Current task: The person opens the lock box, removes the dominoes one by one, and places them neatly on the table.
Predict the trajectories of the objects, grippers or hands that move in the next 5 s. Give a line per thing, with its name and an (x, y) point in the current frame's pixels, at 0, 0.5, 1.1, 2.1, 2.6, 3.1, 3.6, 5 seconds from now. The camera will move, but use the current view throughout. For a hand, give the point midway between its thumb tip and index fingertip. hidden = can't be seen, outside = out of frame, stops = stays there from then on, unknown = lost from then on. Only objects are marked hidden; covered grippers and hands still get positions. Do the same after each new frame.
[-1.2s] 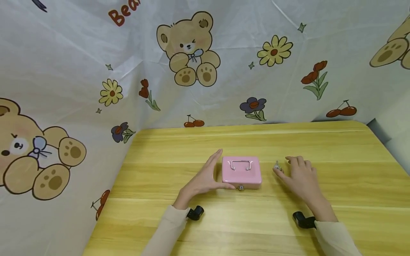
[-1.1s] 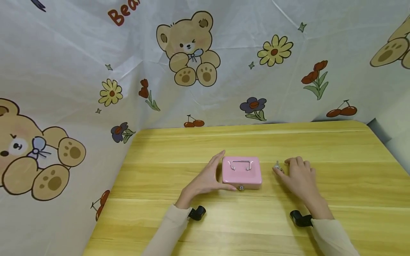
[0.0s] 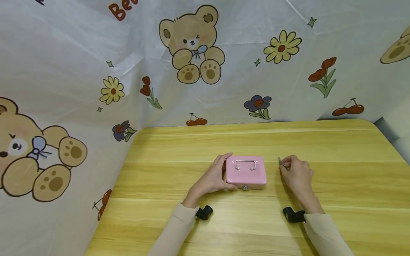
bunch of small silver keys: (281, 162) (279, 163) (278, 173) (252, 186) (250, 186) (250, 185) (248, 186) (249, 198)
right hand: (286, 166) (285, 167) (282, 179) (256, 193) (253, 190) (252, 189) (249, 187) (266, 171)

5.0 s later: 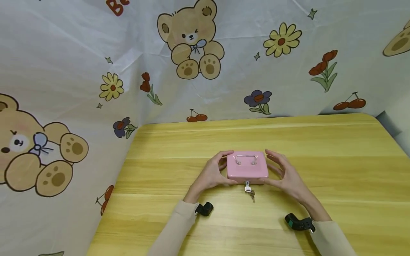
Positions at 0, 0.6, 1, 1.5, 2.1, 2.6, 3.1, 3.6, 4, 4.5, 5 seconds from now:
left hand: (238, 168) (238, 169) (238, 169) (237, 162) (233, 149) (232, 142) (234, 153) (233, 164) stops
right hand: (267, 166) (265, 169) (264, 169) (265, 163) (265, 150) (265, 144) (272, 146) (260, 155) (247, 161) (249, 160) (249, 164)

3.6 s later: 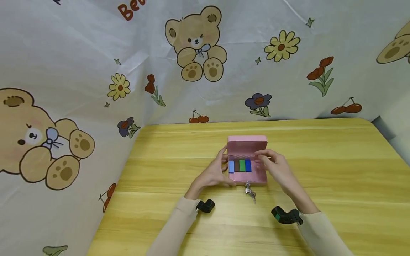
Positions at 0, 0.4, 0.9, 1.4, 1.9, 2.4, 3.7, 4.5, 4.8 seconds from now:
dark blue domino: (248, 165) (246, 167) (246, 165) (246, 166) (247, 167) (287, 170) (279, 170) stops
right hand: (261, 155) (248, 160) (250, 159) (250, 164) (253, 165) (292, 167) (281, 157) (248, 163) (247, 162)

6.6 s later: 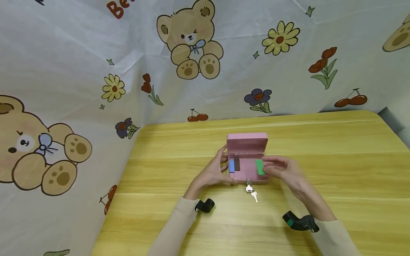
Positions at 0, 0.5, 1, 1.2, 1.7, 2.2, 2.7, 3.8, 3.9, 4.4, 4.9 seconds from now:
green domino: (260, 167) (296, 170) (287, 168) stops
brown domino: (237, 164) (237, 164) (237, 164) (237, 164) (237, 164) (237, 164) (237, 164) (237, 165) (236, 165) (242, 164) (271, 166)
right hand: (266, 164) (303, 167) (294, 165) (293, 163) (289, 154) (250, 161) (245, 160) (241, 164) (241, 164) (249, 162) unknown

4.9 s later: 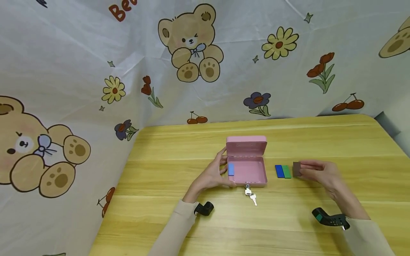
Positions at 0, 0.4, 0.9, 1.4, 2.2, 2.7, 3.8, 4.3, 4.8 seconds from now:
brown domino: (270, 169) (294, 171) (291, 172) stops

